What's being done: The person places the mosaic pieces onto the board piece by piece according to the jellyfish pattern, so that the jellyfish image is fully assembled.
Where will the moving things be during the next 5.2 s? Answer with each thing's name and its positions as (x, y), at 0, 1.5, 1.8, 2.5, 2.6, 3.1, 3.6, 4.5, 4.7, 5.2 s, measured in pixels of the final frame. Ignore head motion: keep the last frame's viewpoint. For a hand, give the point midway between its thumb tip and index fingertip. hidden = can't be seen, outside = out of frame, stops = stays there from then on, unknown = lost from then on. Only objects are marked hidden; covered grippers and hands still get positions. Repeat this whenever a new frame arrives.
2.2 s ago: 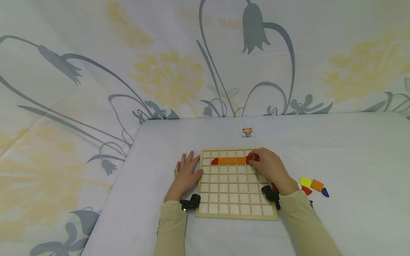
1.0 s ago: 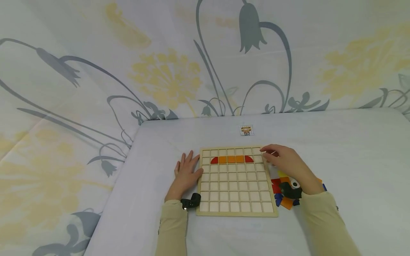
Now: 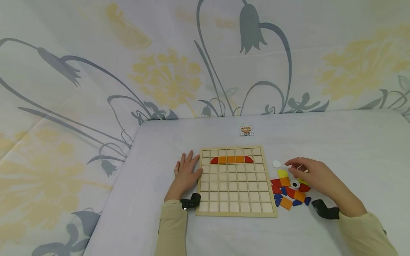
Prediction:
yellow square tile: (283, 174) (283, 176) (279, 173) (245, 169) (239, 168) (216, 164) (215, 169) stops
right hand: (287, 168) (286, 175) (279, 171) (245, 165) (240, 165) (219, 162) (217, 166) (215, 166) (215, 165) (226, 165)

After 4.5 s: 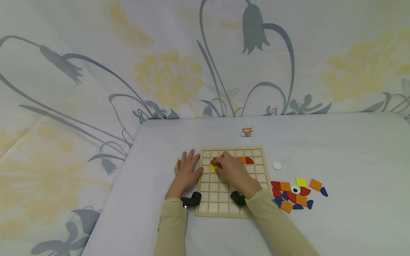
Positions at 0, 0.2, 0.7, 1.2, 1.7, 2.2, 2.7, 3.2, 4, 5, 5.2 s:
round white eye tile: (277, 165) (277, 165) (277, 165) (277, 165) (277, 165) (277, 164) (278, 162) (266, 162) (256, 166) (232, 168) (228, 168)
right hand: (215, 167) (215, 166) (227, 166) (256, 162) (273, 163) (277, 163) (278, 162) (266, 159) (255, 163) (234, 165) (230, 165)

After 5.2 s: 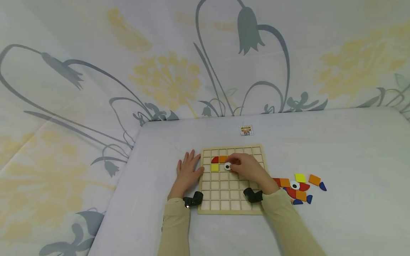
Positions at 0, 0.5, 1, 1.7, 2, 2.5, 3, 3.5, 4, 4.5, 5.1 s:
right hand: (229, 163) (227, 162) (226, 164) (225, 167) (225, 167) (227, 160) (243, 164) (267, 169) (289, 178) (294, 184) (290, 178)

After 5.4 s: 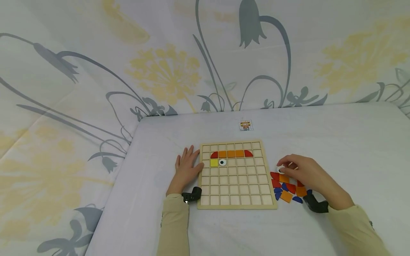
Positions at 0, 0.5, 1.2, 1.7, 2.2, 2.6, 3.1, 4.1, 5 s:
round white eye tile: (282, 170) (259, 162) (244, 161) (240, 162) stops
right hand: (280, 168) (260, 160) (245, 157) (243, 160) (243, 160) (243, 160) (244, 156) (277, 162) (296, 173)

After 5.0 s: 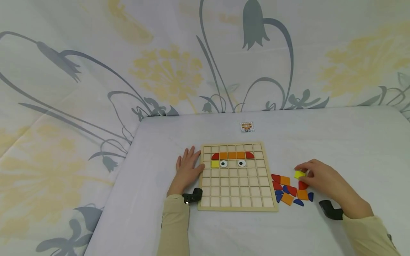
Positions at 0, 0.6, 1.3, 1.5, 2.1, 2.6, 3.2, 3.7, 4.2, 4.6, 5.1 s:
yellow square tile: (299, 174) (297, 174) (262, 165) (255, 163) (251, 163) stops
right hand: (297, 175) (295, 171) (263, 162) (257, 161) (254, 161) (255, 159) (265, 160) (279, 166) (300, 179) (301, 189) (302, 186)

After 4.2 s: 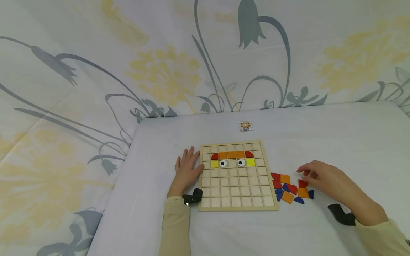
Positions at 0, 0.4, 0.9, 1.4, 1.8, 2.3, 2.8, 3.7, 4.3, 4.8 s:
red quarter-circle tile: (302, 183) (302, 183) (302, 184) (303, 183) (297, 176) (275, 170) (247, 169) (218, 170) (215, 172) (215, 171)
right hand: (299, 177) (301, 187) (302, 184) (304, 183) (296, 175) (272, 170) (245, 168) (217, 167) (215, 169) (213, 171)

